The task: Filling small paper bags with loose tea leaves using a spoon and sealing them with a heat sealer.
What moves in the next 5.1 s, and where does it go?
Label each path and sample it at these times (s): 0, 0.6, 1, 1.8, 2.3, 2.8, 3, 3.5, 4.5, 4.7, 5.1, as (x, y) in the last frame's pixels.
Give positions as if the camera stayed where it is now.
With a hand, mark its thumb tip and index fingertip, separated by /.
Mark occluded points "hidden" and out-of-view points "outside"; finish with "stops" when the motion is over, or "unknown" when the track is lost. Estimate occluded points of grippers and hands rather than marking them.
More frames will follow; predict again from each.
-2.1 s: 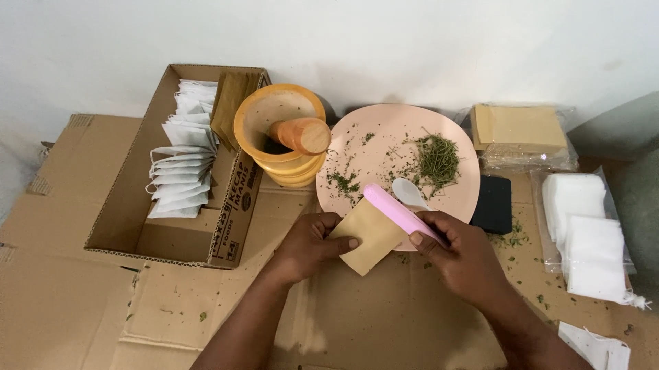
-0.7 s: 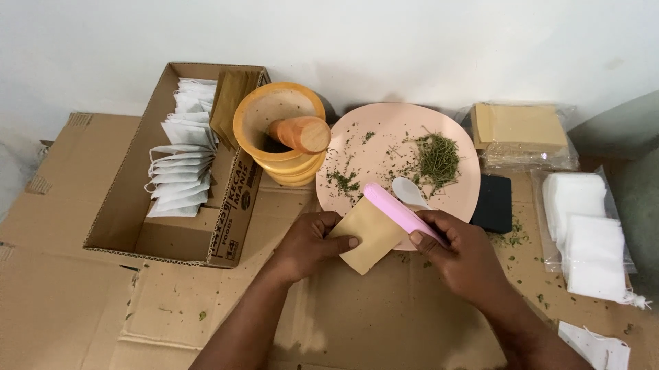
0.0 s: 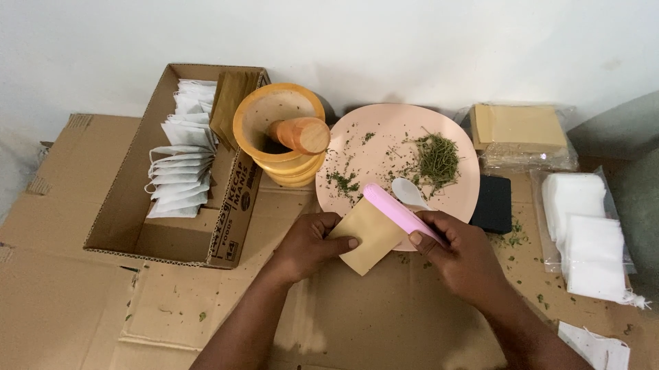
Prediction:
pink heat sealer: (408, 219) (407, 218) (407, 219) (407, 219) (407, 218) (407, 219) (407, 218) (407, 218) (519, 182) (521, 199) (517, 208)
left hand: (356, 240)/(350, 239) (359, 240)/(352, 239) (357, 241)/(352, 239) (358, 241)/(353, 238) (357, 241)/(353, 238) (358, 241)/(351, 239) (360, 242)/(354, 239) (357, 242)/(351, 239) (356, 239)/(335, 245) (354, 241)/(353, 236) (351, 242)/(341, 245)
right hand: (414, 226)/(410, 217) (413, 231)/(409, 220) (414, 230)/(411, 219) (417, 232)/(411, 222) (415, 232)/(411, 224) (416, 229)/(411, 220) (414, 230)/(409, 220) (414, 231)/(410, 222) (516, 200)/(529, 223) (516, 215)/(536, 193) (515, 231)/(532, 206)

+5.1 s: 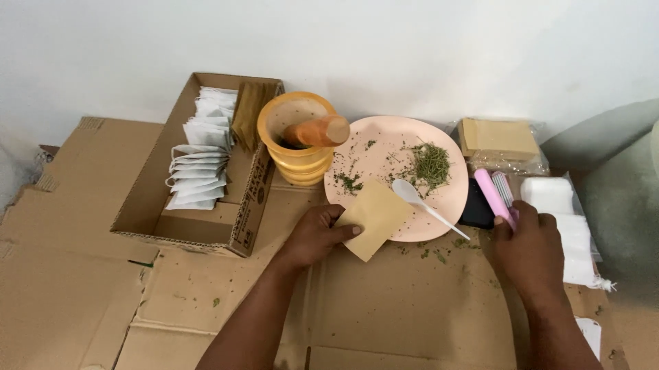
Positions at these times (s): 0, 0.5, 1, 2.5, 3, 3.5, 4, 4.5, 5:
brown paper pouch: (373, 219) (367, 213) (321, 224) (230, 99) (237, 105) (241, 107) stops
left hand: (361, 229)/(352, 232) (361, 222)/(357, 220) (306, 240)/(311, 233) (225, 117)/(220, 128) (232, 136)/(228, 132) (236, 115)/(233, 128) (220, 119)/(230, 129) (230, 112)/(237, 120) (231, 114)/(237, 112)
right hand: (501, 224)/(514, 203) (422, 211)/(422, 194) (394, 213)/(392, 198) (388, 211)/(389, 197) (387, 211)/(389, 199) (384, 211)/(387, 200) stops

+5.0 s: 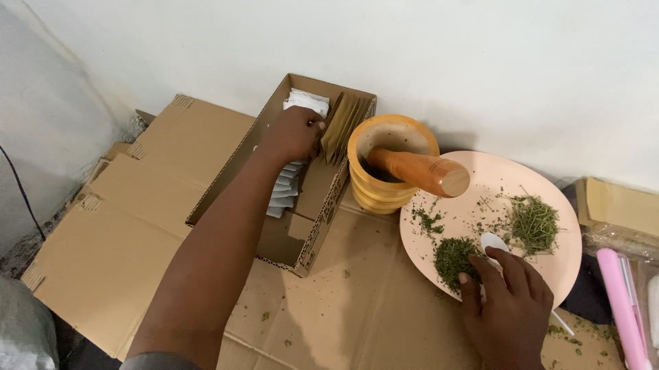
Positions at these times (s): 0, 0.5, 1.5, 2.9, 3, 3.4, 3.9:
white tea bag: (274, 211) (274, 211) (274, 211) (270, 206) (276, 206) (341, 236) (457, 292)
left hand: (320, 123)/(324, 121) (301, 120)/(299, 121) (236, 206)/(240, 212) (244, 186)/(254, 190) (248, 188)/(260, 191) (322, 229)/(357, 228) (465, 278)/(481, 255)
right hand: (467, 273)/(474, 257) (468, 275)/(474, 258) (444, 279)/(442, 258) (435, 273)/(437, 254) (439, 271)/(440, 253) (457, 279)/(461, 262) (482, 293)/(485, 270)

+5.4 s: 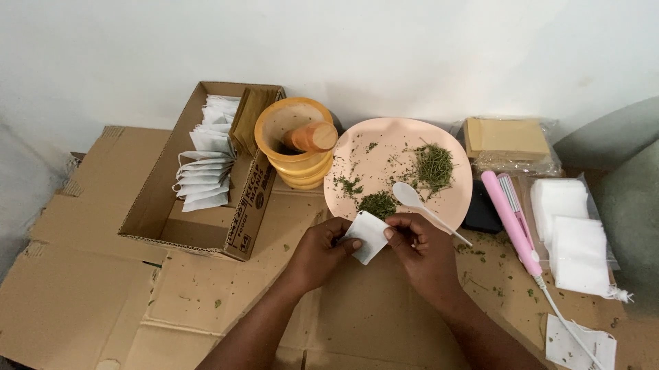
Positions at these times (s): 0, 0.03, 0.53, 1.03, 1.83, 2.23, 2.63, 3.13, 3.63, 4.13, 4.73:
pink heat sealer: (512, 222) (512, 222) (512, 222) (512, 222) (512, 222) (512, 222) (512, 222) (518, 215) (407, 241) (400, 243) (394, 234)
white tea bag: (367, 236) (367, 236) (365, 232) (373, 234) (365, 222) (362, 221) (360, 219) (337, 216) (329, 213) (351, 217) (357, 223)
left hand: (359, 241)/(360, 234) (360, 241)/(360, 233) (356, 239)/(358, 223) (370, 248)/(367, 227) (352, 232)/(356, 224) (351, 230)/(354, 223) (351, 231)/(350, 221) (332, 227)/(333, 222) (321, 231)/(315, 227) (339, 232)/(341, 230) (365, 246)/(352, 228)
right hand: (387, 229)/(387, 219) (387, 229)/(387, 219) (389, 230)/(390, 217) (384, 228)/(386, 212) (504, 197)/(510, 189) (521, 211)/(516, 199) (506, 226)/(513, 205) (510, 221)/(522, 186) (408, 264)/(402, 213) (397, 254)/(395, 226) (401, 248)/(396, 225)

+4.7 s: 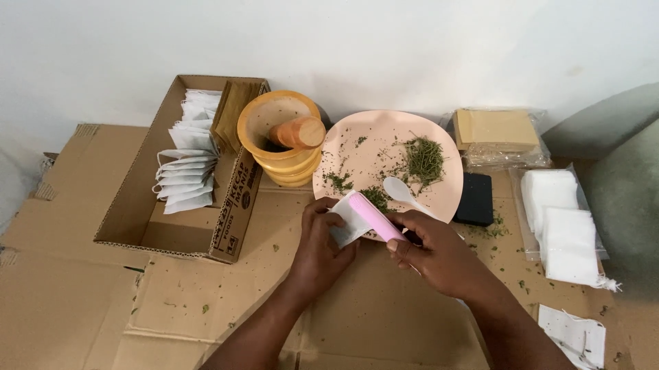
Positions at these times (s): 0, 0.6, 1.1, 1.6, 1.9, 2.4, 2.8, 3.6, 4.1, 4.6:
pink heat sealer: (386, 230) (390, 226) (389, 225) (382, 225) (380, 223) (378, 225) (379, 224) (378, 223) (380, 222) (383, 217)
left hand: (356, 243)/(343, 225) (349, 229)/(338, 204) (350, 233)/(345, 212) (345, 231)/(343, 210) (346, 233)/(344, 211) stops

